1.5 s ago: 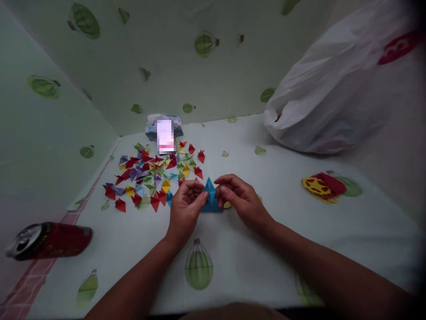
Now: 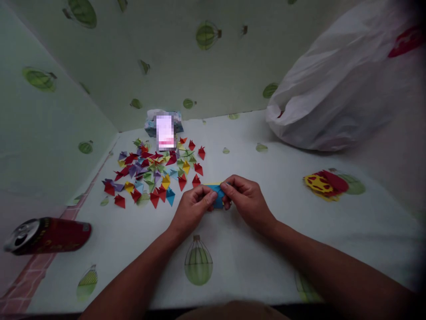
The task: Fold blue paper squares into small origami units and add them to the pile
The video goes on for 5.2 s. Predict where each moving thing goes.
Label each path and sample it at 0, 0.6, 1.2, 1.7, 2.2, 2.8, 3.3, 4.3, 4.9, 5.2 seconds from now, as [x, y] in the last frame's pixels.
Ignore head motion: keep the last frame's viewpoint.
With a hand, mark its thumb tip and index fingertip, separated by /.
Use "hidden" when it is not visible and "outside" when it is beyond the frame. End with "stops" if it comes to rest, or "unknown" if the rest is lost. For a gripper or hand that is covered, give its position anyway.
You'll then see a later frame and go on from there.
left hand: [218, 192]/[215, 202] [216, 192]/[212, 203] [215, 195]/[211, 186] [210, 191]/[207, 186] [211, 191]/[209, 186] [213, 190]/[209, 189] [213, 190]/[211, 190] [218, 193]/[212, 200] [209, 186]/[205, 194] [212, 189]/[206, 197]
right hand: [219, 185]/[222, 195] [216, 186]/[220, 193] [224, 181]/[227, 186] [216, 191]/[220, 193] [215, 193]/[218, 196] [215, 193]/[217, 197] [215, 195]/[218, 199] [213, 192]/[221, 201] [222, 175]/[222, 189] [218, 184]/[224, 197]

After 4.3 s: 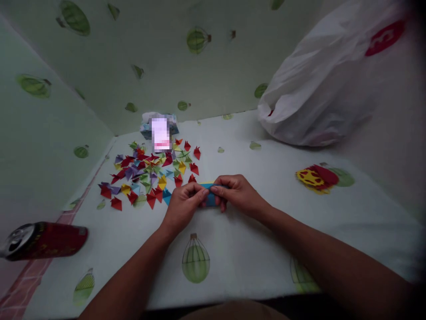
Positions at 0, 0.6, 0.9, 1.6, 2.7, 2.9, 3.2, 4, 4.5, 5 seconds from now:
left hand: [212, 190]/[207, 197] [203, 184]/[200, 192] [206, 186]/[201, 195] [209, 185]/[209, 193] [211, 189]/[206, 186] [211, 188]/[205, 187] [209, 188]/[204, 187] [211, 192]/[207, 193] [209, 190]/[207, 190] [206, 191]/[206, 190]
right hand: [207, 189]/[216, 198] [215, 172]/[217, 186] [212, 181]/[219, 193] [209, 188]/[213, 190] [208, 189]/[212, 191] [209, 188]/[211, 190] [208, 189]/[210, 190] [213, 192]/[217, 199] stops

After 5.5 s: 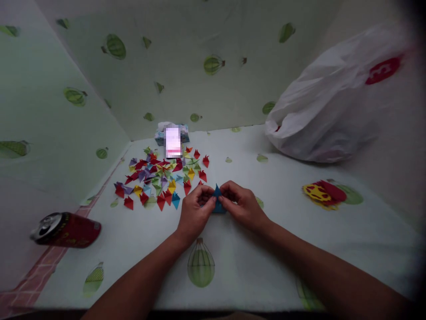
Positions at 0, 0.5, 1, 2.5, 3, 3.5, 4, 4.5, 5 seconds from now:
right hand: [220, 198]/[220, 198] [221, 198]/[218, 199] [223, 190]/[219, 192] [221, 194]/[222, 198] [219, 192]/[218, 199] [219, 195]/[220, 199] [219, 192]/[222, 194] stops

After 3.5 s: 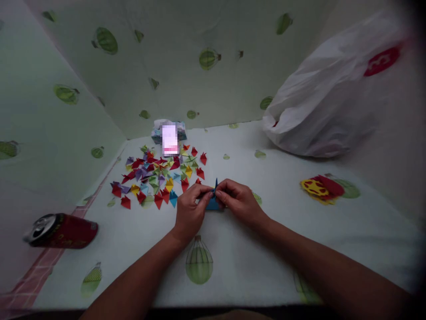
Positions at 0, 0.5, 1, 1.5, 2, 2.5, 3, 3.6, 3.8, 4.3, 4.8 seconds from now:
left hand: [211, 192]/[214, 192] [211, 191]/[214, 191] [216, 195]/[213, 192] [213, 193]/[212, 195] [216, 194]/[212, 197] [218, 194]/[214, 197] [219, 196]/[212, 201] [213, 190]/[209, 198] [213, 188]/[210, 195] [215, 190]/[211, 197] [217, 196]/[216, 191]

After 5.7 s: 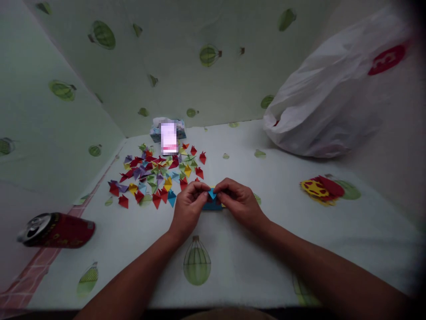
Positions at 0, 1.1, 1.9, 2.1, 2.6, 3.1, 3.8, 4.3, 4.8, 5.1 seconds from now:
left hand: [210, 192]/[209, 190] [210, 192]/[210, 194] [212, 193]/[215, 194] [211, 192]/[216, 194] [215, 195]/[208, 189] [210, 193]/[211, 195] [212, 192]/[209, 195] [212, 193]/[211, 197] [213, 190]/[211, 185] [212, 190]/[209, 194]

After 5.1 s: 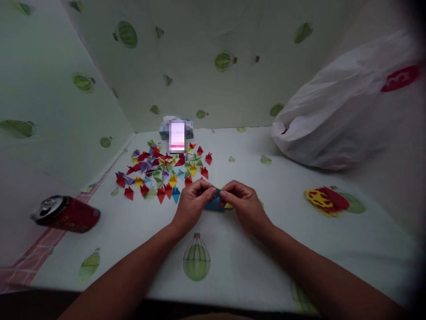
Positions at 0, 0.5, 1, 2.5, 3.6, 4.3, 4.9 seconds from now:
left hand: [217, 189]/[214, 193] [215, 187]/[211, 194] [217, 188]/[214, 193] [226, 197]/[220, 201] [227, 201]/[219, 204] [218, 192]/[215, 192] [224, 195]/[219, 195]

